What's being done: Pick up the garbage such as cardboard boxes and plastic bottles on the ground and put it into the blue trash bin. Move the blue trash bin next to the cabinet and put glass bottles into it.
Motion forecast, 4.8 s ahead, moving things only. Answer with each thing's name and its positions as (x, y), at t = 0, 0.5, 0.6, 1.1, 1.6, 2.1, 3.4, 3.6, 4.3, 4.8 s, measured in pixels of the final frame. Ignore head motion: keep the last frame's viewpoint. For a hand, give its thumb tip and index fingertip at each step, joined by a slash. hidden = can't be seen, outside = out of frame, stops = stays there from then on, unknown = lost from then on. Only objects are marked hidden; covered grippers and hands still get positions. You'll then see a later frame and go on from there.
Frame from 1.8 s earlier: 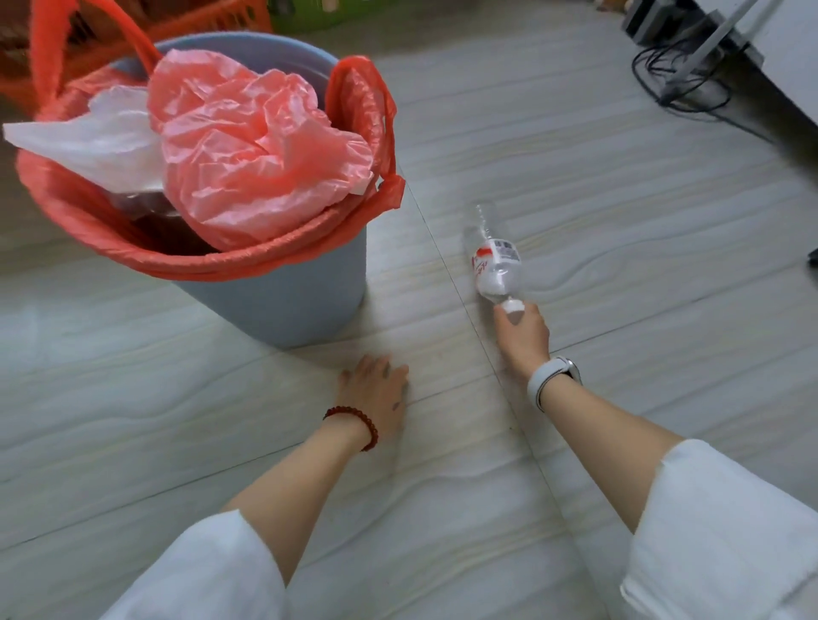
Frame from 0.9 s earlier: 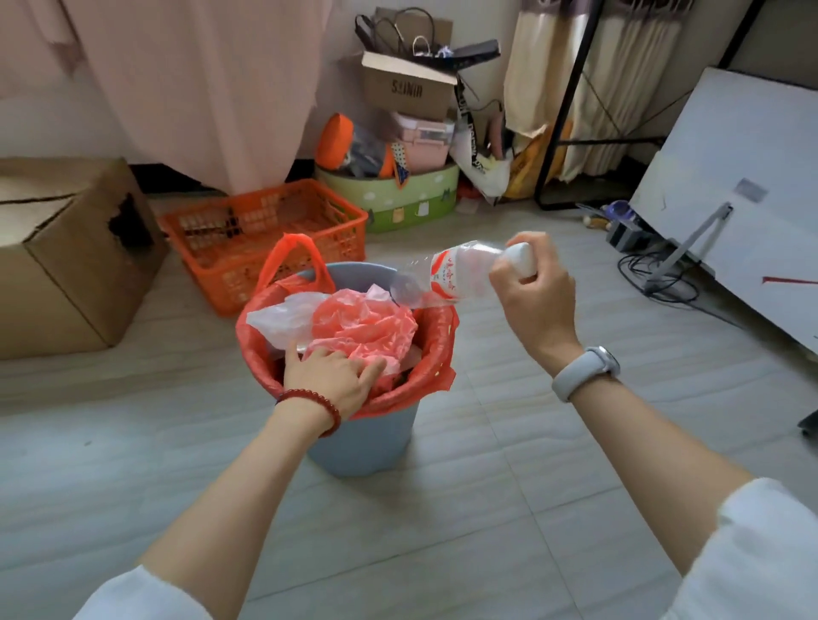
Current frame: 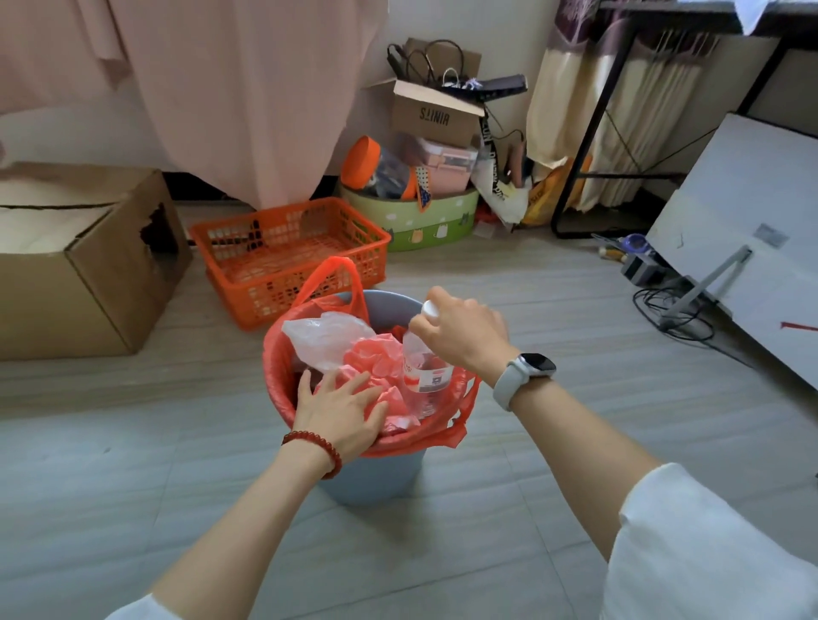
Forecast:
blue trash bin with red liner: (371, 390) (371, 390) (371, 390) (375, 394) (386, 395) (510, 346) hidden hidden hidden hidden
clear plastic bottle with white cap: (428, 362) (428, 372) (437, 361) (444, 351) (455, 337) (638, 253) hidden hidden hidden hidden
left hand: (387, 395)/(390, 383) (352, 403)/(356, 403) (317, 402)/(315, 381) (327, 429)/(311, 446) (310, 402)/(299, 391) (401, 333)/(379, 315) unknown
right hand: (422, 312)/(436, 313) (423, 351)/(438, 334) (430, 373)/(467, 338) (444, 401)/(458, 391) (470, 388)/(466, 399) (683, 354)/(685, 368) unknown

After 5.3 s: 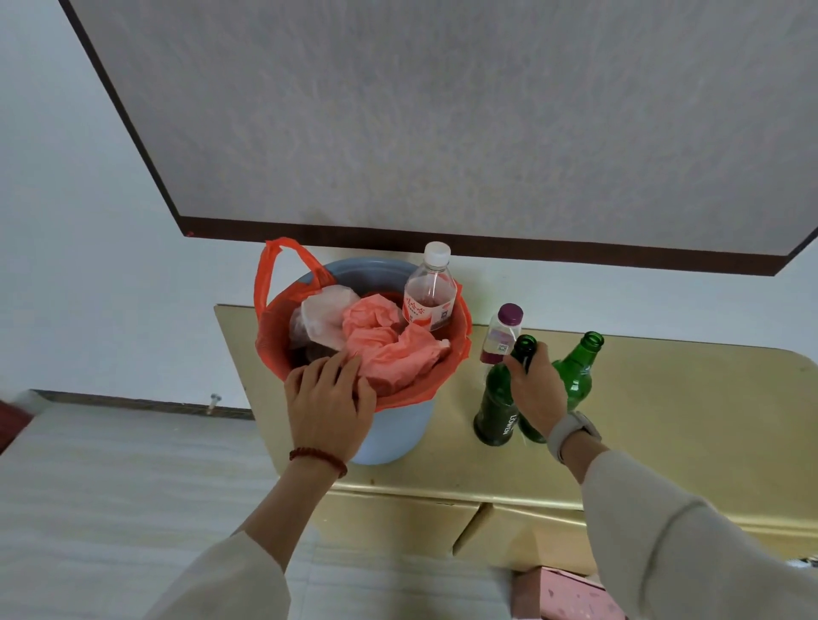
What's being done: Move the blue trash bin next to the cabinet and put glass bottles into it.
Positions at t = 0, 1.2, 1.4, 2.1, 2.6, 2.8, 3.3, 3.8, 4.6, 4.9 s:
dark green glass bottle: (501, 398) (341, 293) (369, 293) (352, 336) (316, 346) (308, 342) (311, 332) stops
bright green glass bottle: (567, 384) (567, 384) (567, 384) (567, 384) (567, 384) (567, 384) (558, 392) (543, 334) (366, 311) (368, 321)
left hand: (360, 378)/(356, 370) (286, 360)/(266, 325) (283, 364)/(268, 326) (284, 366)/(269, 325) (281, 360)/(245, 336) (304, 353)/(295, 335) (429, 369)/(421, 370) (425, 377)/(424, 373) (312, 381)/(275, 331) (314, 377)/(276, 331)
right hand: (507, 352)/(522, 356) (337, 216)/(342, 205) (385, 210)/(383, 203) (333, 287)/(331, 276) (304, 319)/(295, 299) (381, 283)/(369, 267) (562, 353)/(577, 353) (568, 238)/(576, 251) (329, 207)/(342, 210) (321, 234)/(336, 233)

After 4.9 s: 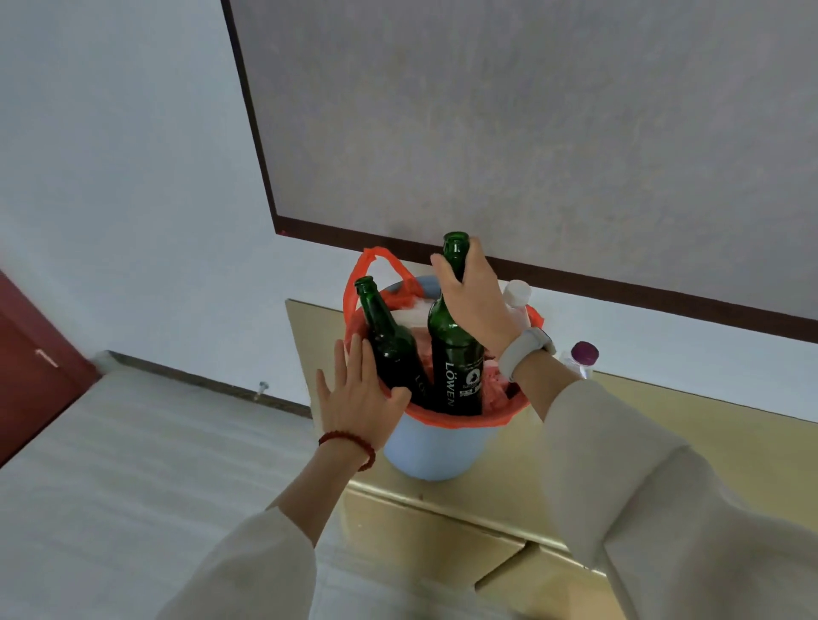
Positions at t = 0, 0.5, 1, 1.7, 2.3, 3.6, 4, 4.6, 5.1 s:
blue trash bin with red liner: (437, 377) (437, 377) (437, 377) (437, 377) (437, 377) (437, 377) (461, 381) (444, 377) (247, 419)
clear plastic bottle with white cap: (514, 311) (514, 311) (514, 311) (514, 311) (514, 311) (514, 311) (514, 311) (516, 329) (284, 351)
dark green glass bottle: (394, 348) (394, 348) (394, 348) (394, 348) (394, 348) (394, 348) (394, 348) (379, 317) (95, 380)
bright green glass bottle: (456, 339) (451, 352) (457, 340) (456, 320) (456, 320) (456, 320) (456, 320) (431, 318) (191, 350)
clear soda bottle with purple cap: (576, 368) (576, 368) (576, 368) (568, 390) (682, 236) (420, 358) (431, 364) (404, 368) (170, 426)
left hand: (399, 385)/(365, 334) (395, 374)/(375, 325) (454, 367)/(448, 335) (530, 389)/(516, 337) (481, 351)/(479, 324) (408, 375)/(373, 339) (418, 390)/(387, 365) (395, 398)/(377, 392) (152, 478)/(137, 474)
right hand: (433, 251)/(444, 252) (434, 278)/(447, 267) (530, 284)/(521, 259) (587, 367)/(586, 341) (780, 180)/(801, 147) (435, 356)/(434, 321) (547, 364)/(567, 355) (518, 373)/(515, 377) (331, 375)/(321, 377)

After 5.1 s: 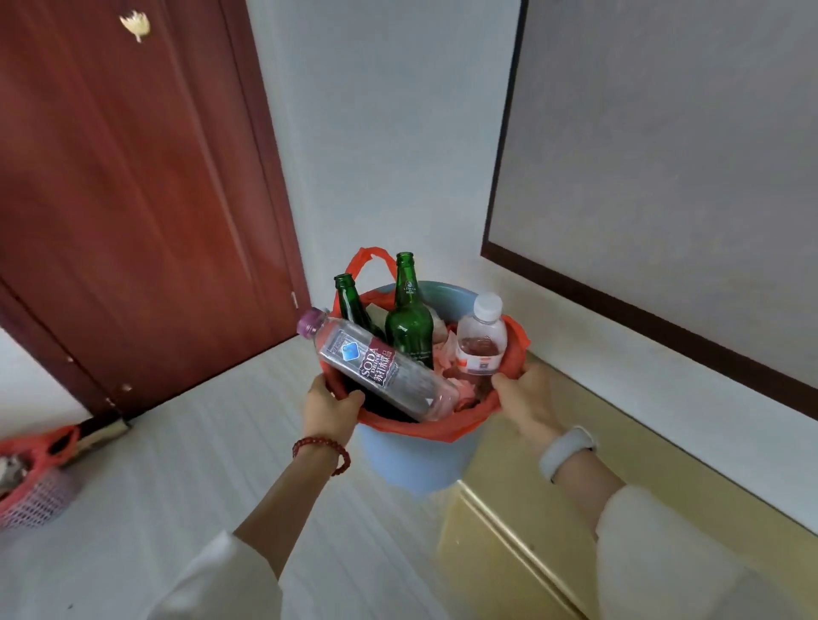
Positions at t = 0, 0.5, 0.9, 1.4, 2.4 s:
blue trash bin with red liner: (423, 386) (176, 402) (84, 392) outside outside
clear plastic bottle with white cap: (481, 340) (216, 351) (112, 346) outside outside
dark green glass bottle: (354, 316) (86, 358) outside outside outside
bright green glass bottle: (409, 320) (155, 352) (50, 358) outside outside
clear soda bottle with purple cap: (378, 366) (136, 399) (42, 406) outside outside
left hand: (361, 393)/(350, 388) (108, 431)/(101, 426) (22, 438)/(17, 429) outside outside
right hand: (498, 381)/(491, 378) (245, 378)/(248, 381) (146, 367)/(150, 368) (19, 432)/(8, 423) (28, 536)/(40, 531)

